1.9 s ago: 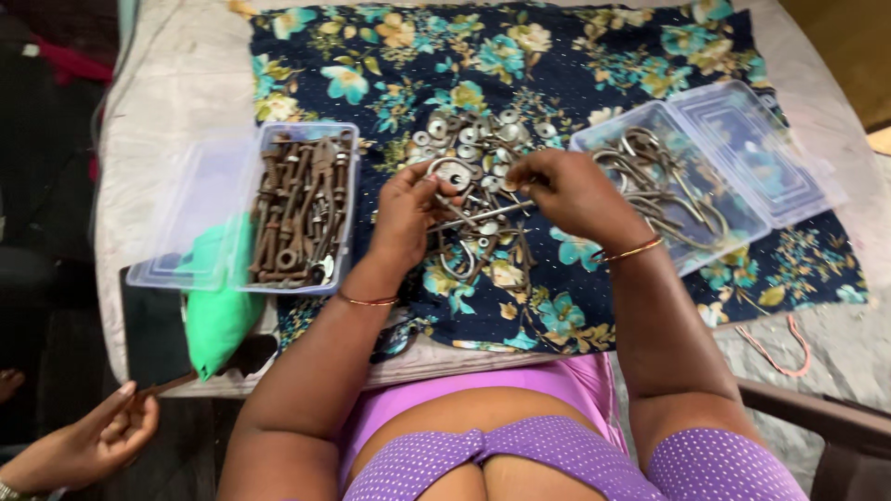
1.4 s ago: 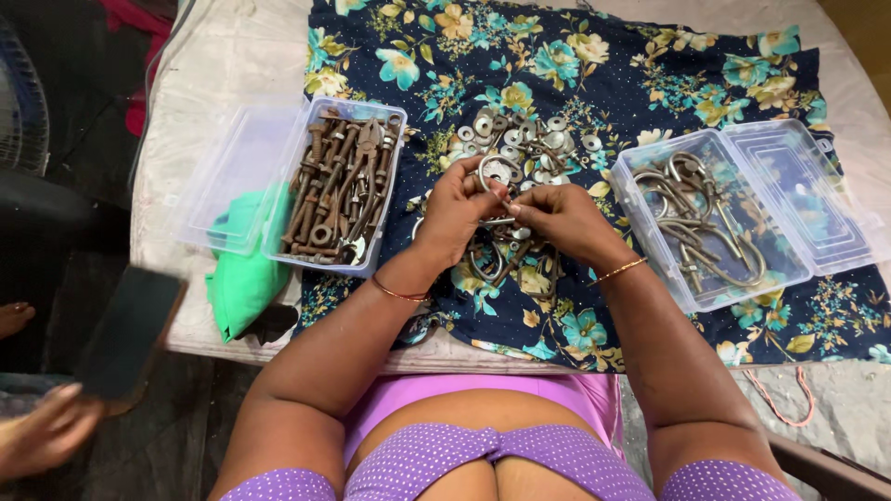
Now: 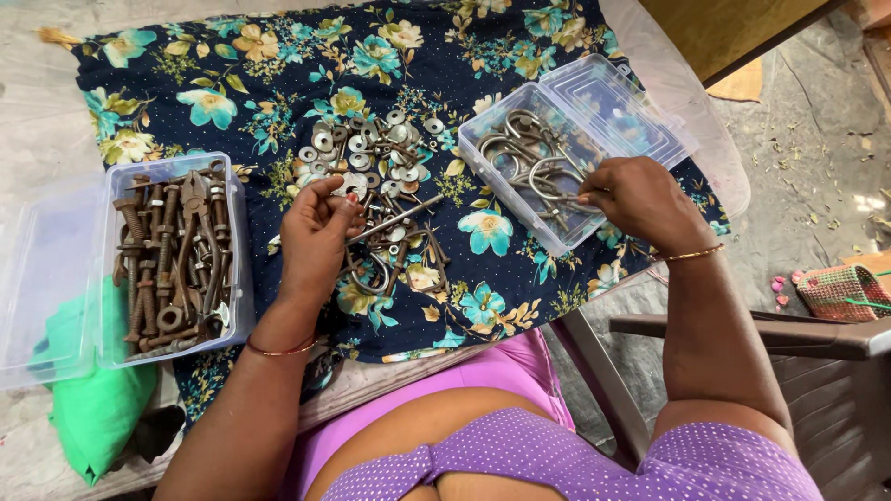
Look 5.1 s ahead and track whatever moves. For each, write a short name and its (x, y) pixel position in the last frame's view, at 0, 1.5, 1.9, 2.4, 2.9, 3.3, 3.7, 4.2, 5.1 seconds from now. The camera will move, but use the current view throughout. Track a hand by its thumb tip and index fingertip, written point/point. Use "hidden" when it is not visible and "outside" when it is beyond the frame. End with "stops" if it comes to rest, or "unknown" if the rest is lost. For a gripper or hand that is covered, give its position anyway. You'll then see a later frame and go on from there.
silver metal J-hook bolt: (546, 182) (519, 165) (498, 156) (498, 153) (505, 161) (506, 156) (501, 157) (497, 152) (503, 156)
right hand: (586, 200)/(586, 195) (528, 157)/(525, 152) (504, 173)/(492, 160) (512, 166)/(495, 151) (514, 156)/(506, 147) (511, 170)/(510, 169) (505, 168)/(498, 153) (504, 174)/(500, 151) (512, 172)/(511, 165)

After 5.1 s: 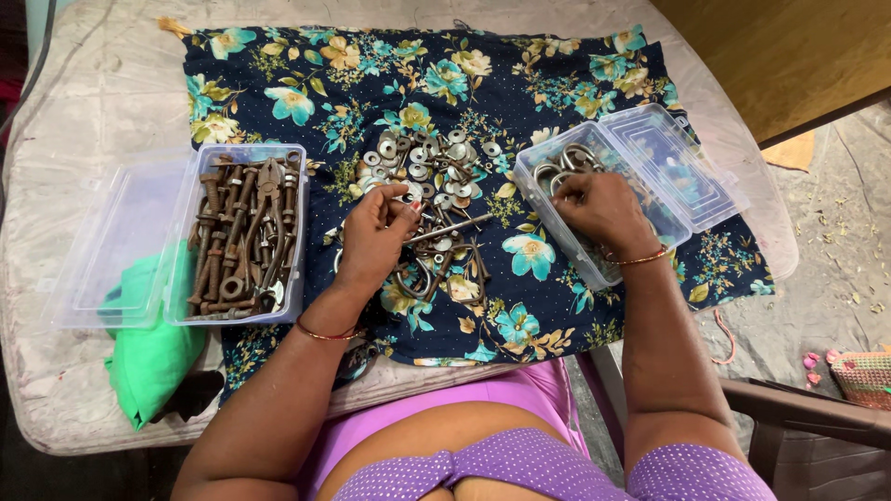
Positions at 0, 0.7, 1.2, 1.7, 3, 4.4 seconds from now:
left hand: (414, 211)/(409, 191) (414, 208)/(409, 189) (413, 205)/(408, 185) (412, 205)/(407, 185) (404, 193)/(396, 175) (409, 223)/(427, 199)
right hand: (560, 202)/(560, 195) (591, 163)/(594, 150) (584, 178)/(570, 159) (570, 197)/(562, 188) (449, 212)/(449, 200) (446, 201)/(444, 194)

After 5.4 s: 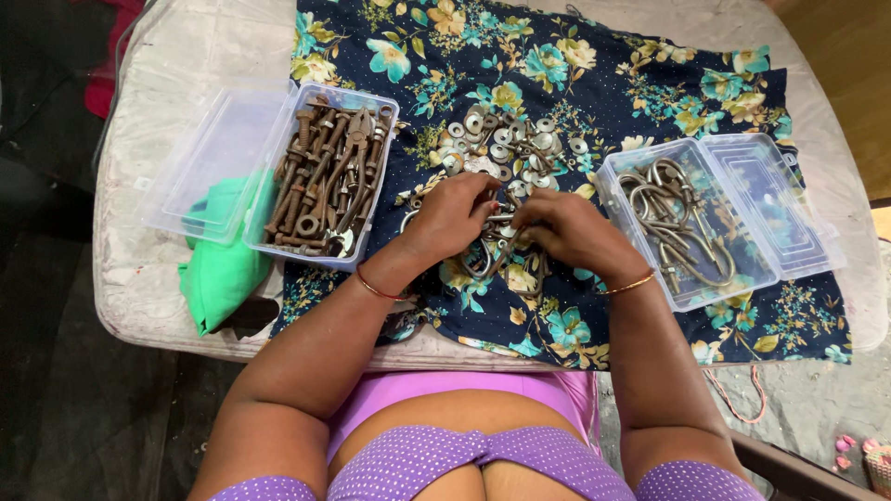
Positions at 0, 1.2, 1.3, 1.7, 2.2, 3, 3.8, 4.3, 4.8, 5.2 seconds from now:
small metal hook bolt: (510, 242) (509, 209) (520, 200) (686, 165) (671, 209) hidden hidden hidden hidden hidden
thin dark metal hook bolt: hidden hidden hidden hidden (551, 257) (556, 262) (553, 208) (539, 212) stops
left hand: (494, 202)/(497, 185) (503, 216)/(500, 195) (500, 212)/(496, 184) (500, 198)/(494, 172) (507, 202)/(504, 181) (515, 204)/(512, 183) (518, 206)/(514, 194) (512, 211)/(519, 207) stops
right hand: (527, 235)/(518, 226) (532, 216)/(530, 202) (544, 205)/(546, 192) (700, 185)/(711, 176) (685, 222)/(696, 207) (561, 253)/(564, 244) (565, 197)/(565, 197) (556, 197)/(551, 185) (552, 200)/(547, 188) (547, 204)/(543, 188)

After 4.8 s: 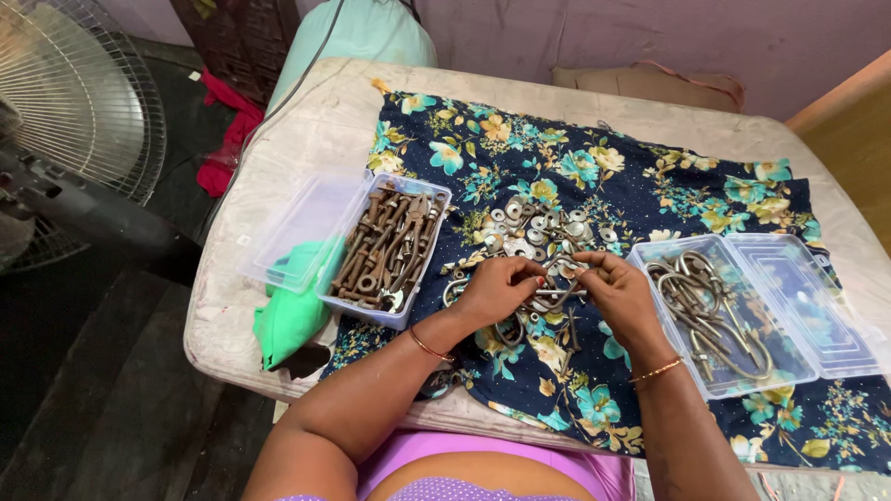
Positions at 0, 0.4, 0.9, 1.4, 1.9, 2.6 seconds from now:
thin dark metal hook bolt: (562, 277) (560, 279) (554, 279) (556, 279) (641, 264) (763, 337)
left hand: (539, 280)/(544, 276) (537, 275)/(542, 272) (538, 271)/(539, 266) stops
right hand: (579, 270)/(574, 259) (574, 273)/(571, 259) (570, 276)/(567, 271) (571, 278)/(573, 274) (628, 259)/(634, 246) (782, 331)/(785, 324)

